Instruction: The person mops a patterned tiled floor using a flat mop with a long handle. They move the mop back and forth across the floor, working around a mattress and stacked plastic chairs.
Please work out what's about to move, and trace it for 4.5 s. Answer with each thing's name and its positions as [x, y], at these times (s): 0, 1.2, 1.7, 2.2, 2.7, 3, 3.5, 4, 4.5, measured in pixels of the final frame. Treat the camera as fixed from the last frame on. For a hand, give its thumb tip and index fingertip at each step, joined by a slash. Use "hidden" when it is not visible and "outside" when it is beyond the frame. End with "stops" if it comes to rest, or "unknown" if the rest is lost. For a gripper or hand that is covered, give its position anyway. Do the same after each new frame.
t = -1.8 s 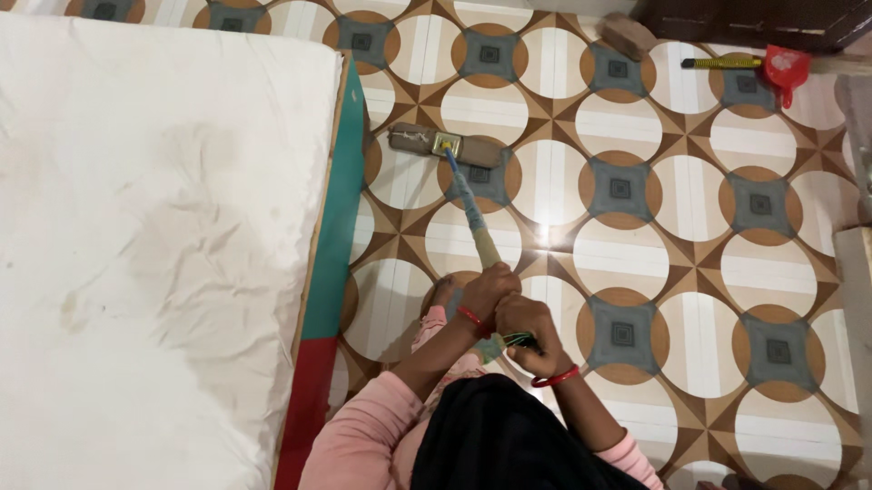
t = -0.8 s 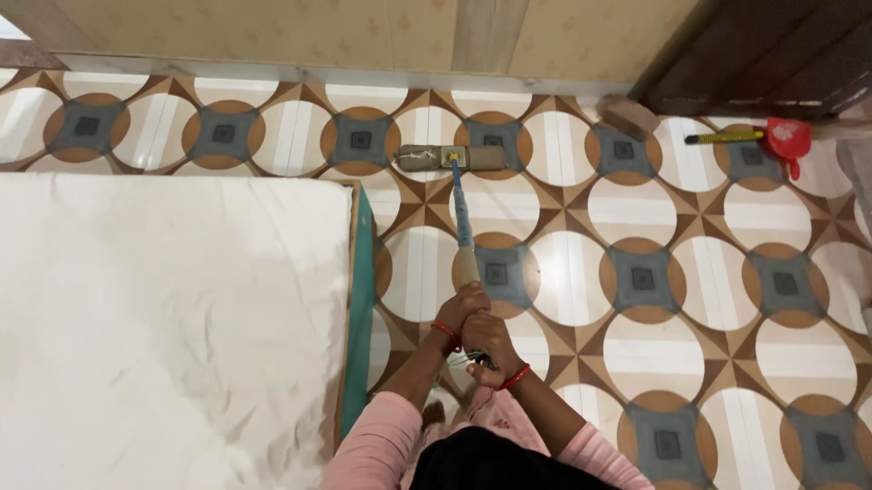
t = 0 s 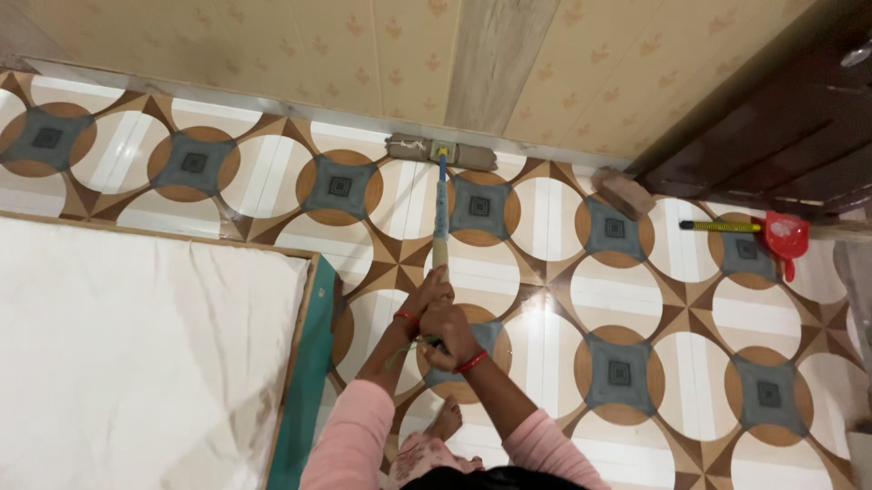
long-handled flat mop: [441, 215] [443, 456] outside [453, 435] [510, 309] [520, 286] [476, 394] outside [491, 434]
left hand: [449, 290]/[449, 270] outside outside outside [465, 397]/[465, 394] [476, 363]/[479, 362] [428, 475]/[427, 479] outside outside
right hand: [429, 353]/[434, 339] outside outside outside [420, 433]/[429, 418] [440, 396]/[448, 388] outside outside outside

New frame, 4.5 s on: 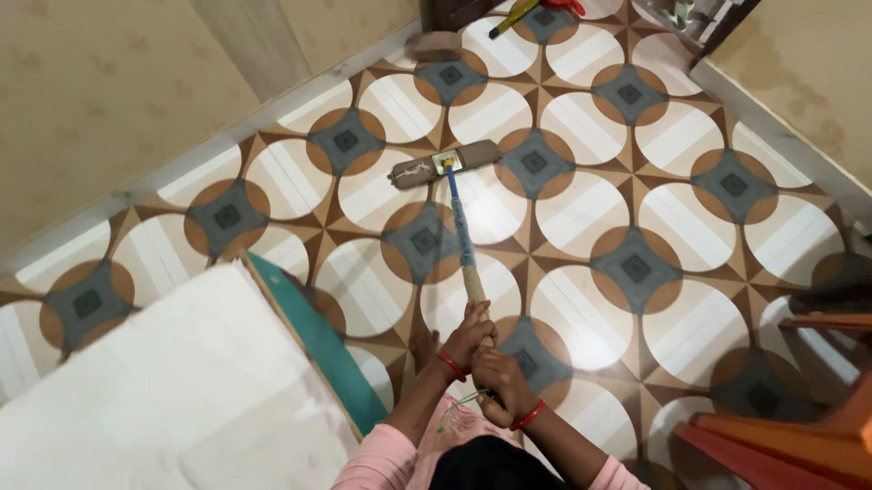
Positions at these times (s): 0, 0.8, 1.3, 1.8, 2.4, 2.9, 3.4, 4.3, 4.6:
long-handled flat mop: [462, 234] [436, 115] [482, 236] [508, 274] [473, 172] [476, 119] [492, 211] [494, 122] [502, 78]
left hand: [495, 347]/[490, 340] [463, 218]/[458, 211] [506, 344]/[504, 335] [527, 385]/[527, 374] [482, 289]/[482, 279] [481, 201]/[490, 195] [493, 310]/[500, 310] [519, 229]/[508, 224] [523, 179]/[520, 174]
right hand: [482, 401]/[490, 387] [444, 232]/[449, 225] [491, 387]/[498, 376] [512, 439]/[518, 430] [450, 293]/[460, 289] [455, 227]/[461, 221] [468, 347]/[475, 337] [484, 226]/[494, 231] [499, 165]/[504, 172]

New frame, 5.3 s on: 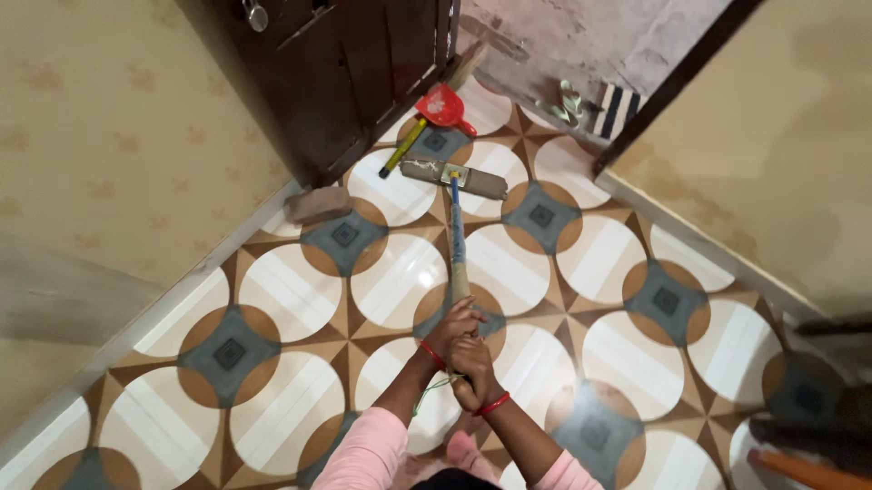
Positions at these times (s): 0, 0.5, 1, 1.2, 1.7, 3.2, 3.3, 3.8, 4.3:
long-handled flat mop: [458, 240] [478, 184] [503, 247] [526, 302] [548, 356] [597, 254] [599, 286] [631, 373] outside
left hand: [479, 338]/[467, 338] [492, 251]/[491, 237] [534, 327]/[517, 298] [555, 401]/[559, 393] [578, 463]/[580, 461] [628, 363]/[630, 352] [637, 370]/[618, 339] [637, 476]/[652, 470] outside
right hand: [454, 382]/[458, 374] [479, 297]/[481, 288] [525, 389]/[521, 379] [559, 469]/[558, 457] outside [658, 407]/[662, 398] [650, 440]/[655, 433] outside outside

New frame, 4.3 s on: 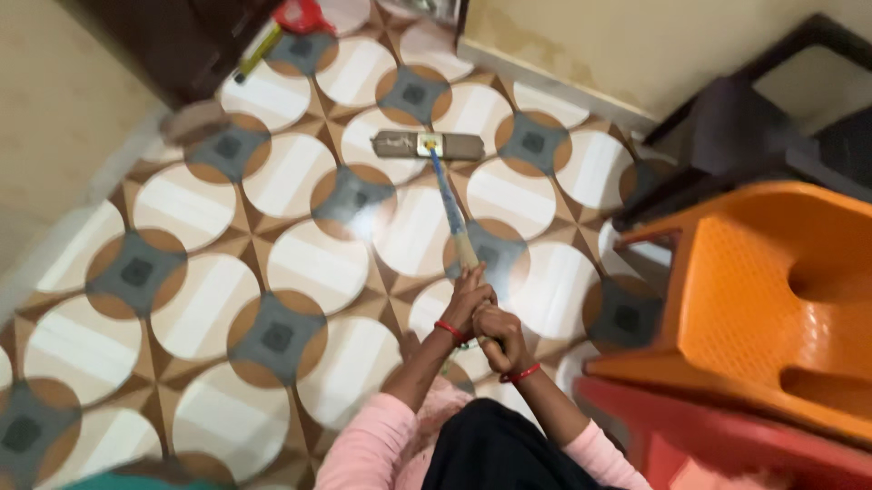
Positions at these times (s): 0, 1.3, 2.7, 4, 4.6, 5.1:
long-handled flat mop: [452, 211] [436, 87] [504, 346] [456, 128] [493, 298] [495, 337]
left hand: [494, 308]/[492, 302] [480, 181]/[472, 179] [563, 423]/[556, 413] [491, 231]/[490, 218] [556, 419]/[551, 393] [556, 440]/[545, 436]
right hand: [485, 345]/[487, 339] [461, 178]/[470, 183] outside [467, 231]/[484, 245] [528, 431]/[543, 456] outside

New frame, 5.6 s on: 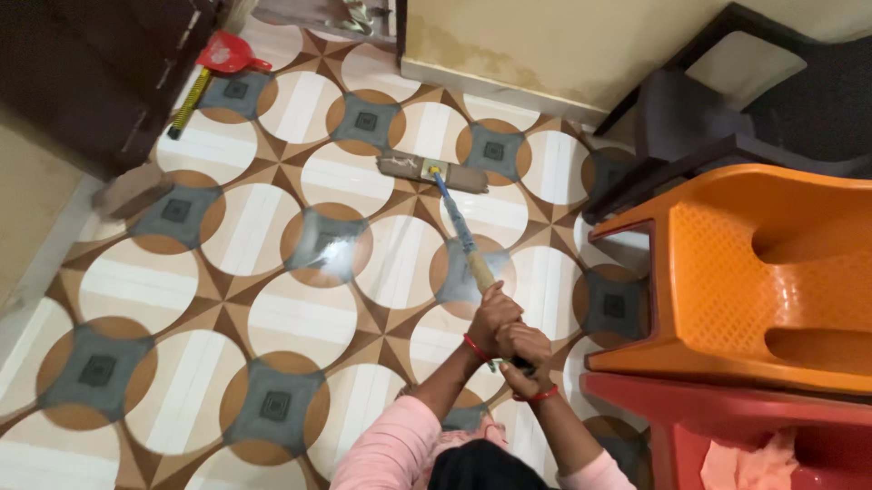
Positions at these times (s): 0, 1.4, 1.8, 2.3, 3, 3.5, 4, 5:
long-handled flat mop: [461, 229] [511, 420] [482, 303] [475, 183] [504, 88] [512, 129] [521, 232] [543, 377]
left hand: [522, 327]/[516, 324] outside [522, 396]/[514, 398] [515, 279]/[510, 281] [533, 178]/[529, 182] [542, 220]/[537, 218] [561, 333]/[554, 326] [570, 485]/[563, 481]
right hand: [500, 365]/[512, 358] outside [502, 459]/[512, 452] [494, 297]/[506, 299] [525, 189]/[535, 187] [531, 224]/[543, 227] [552, 355]/[562, 358] outside

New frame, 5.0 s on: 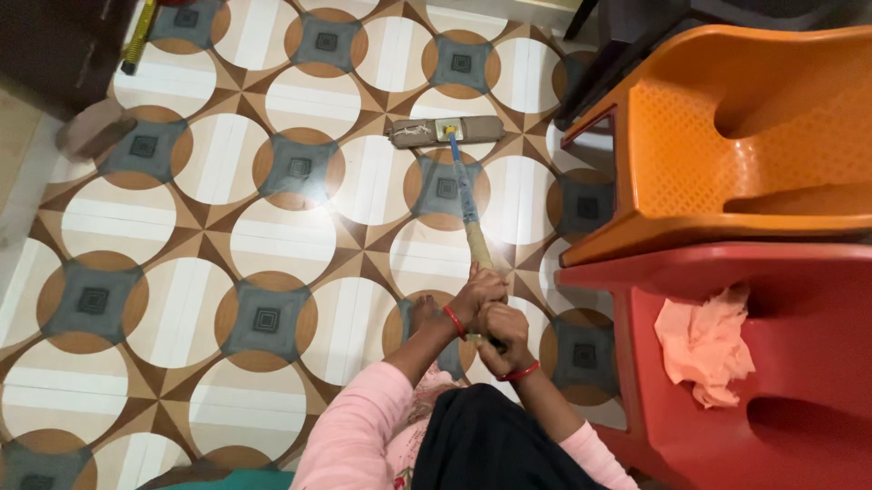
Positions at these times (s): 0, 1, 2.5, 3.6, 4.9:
long-handled flat mop: [466, 197] outside [478, 111] [508, 31] [544, 162]
left hand: [504, 304]/[499, 303] [482, 101]/[476, 100] [512, 219]/[504, 222] [539, 137]/[539, 138] [601, 281]/[590, 273]
right hand: [475, 340]/[486, 337] [453, 84]/[463, 79] [483, 223]/[496, 227] [531, 130]/[538, 131] [597, 290]/[599, 294]

